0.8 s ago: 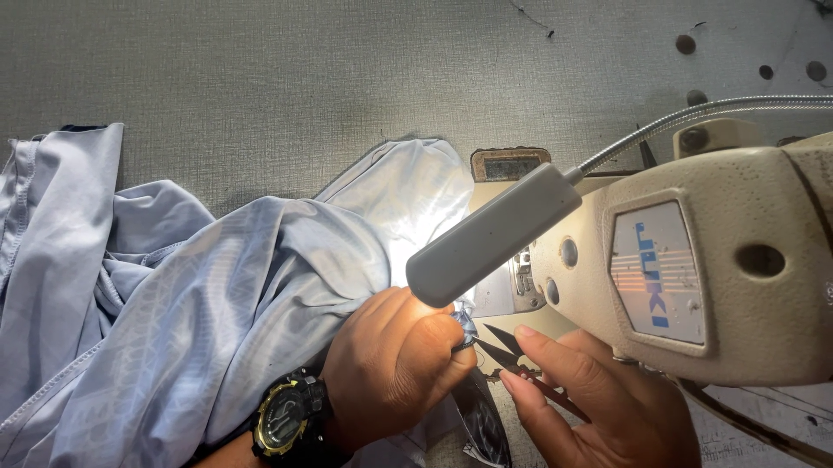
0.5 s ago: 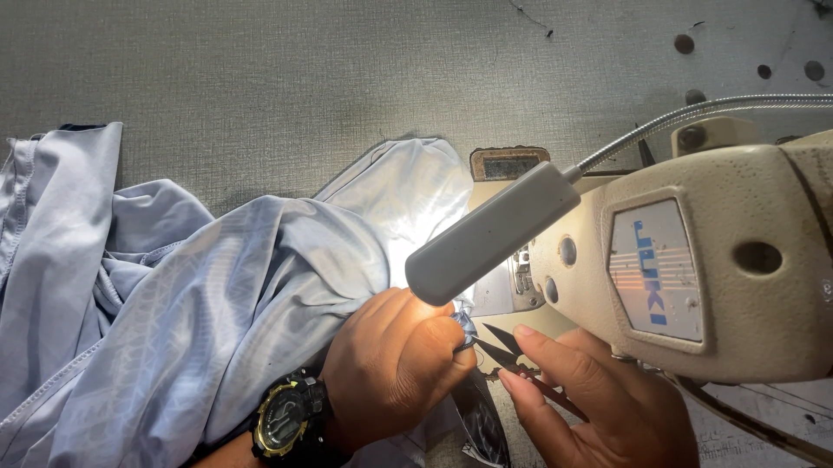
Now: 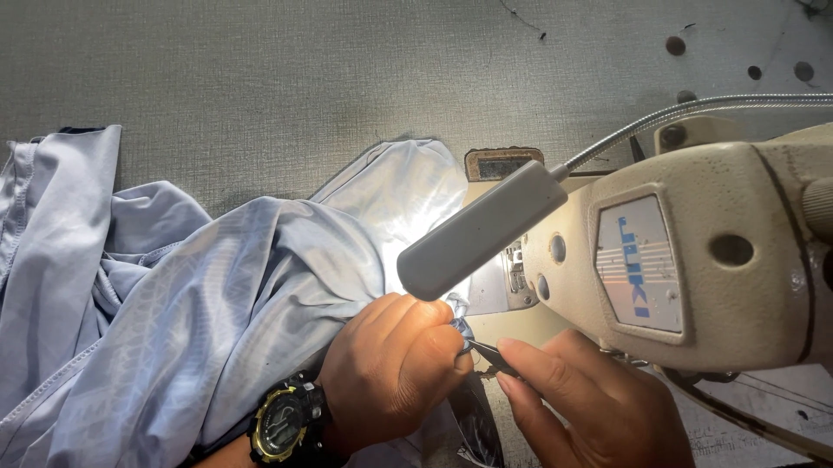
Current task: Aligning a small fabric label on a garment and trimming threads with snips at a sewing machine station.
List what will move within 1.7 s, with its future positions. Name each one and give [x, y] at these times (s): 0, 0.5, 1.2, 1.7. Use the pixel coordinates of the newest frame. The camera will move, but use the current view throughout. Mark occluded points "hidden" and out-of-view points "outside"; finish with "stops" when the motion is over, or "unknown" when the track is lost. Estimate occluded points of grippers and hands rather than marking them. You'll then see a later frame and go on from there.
black thread snips: [509, 368] [512, 372] [513, 373] [525, 378]

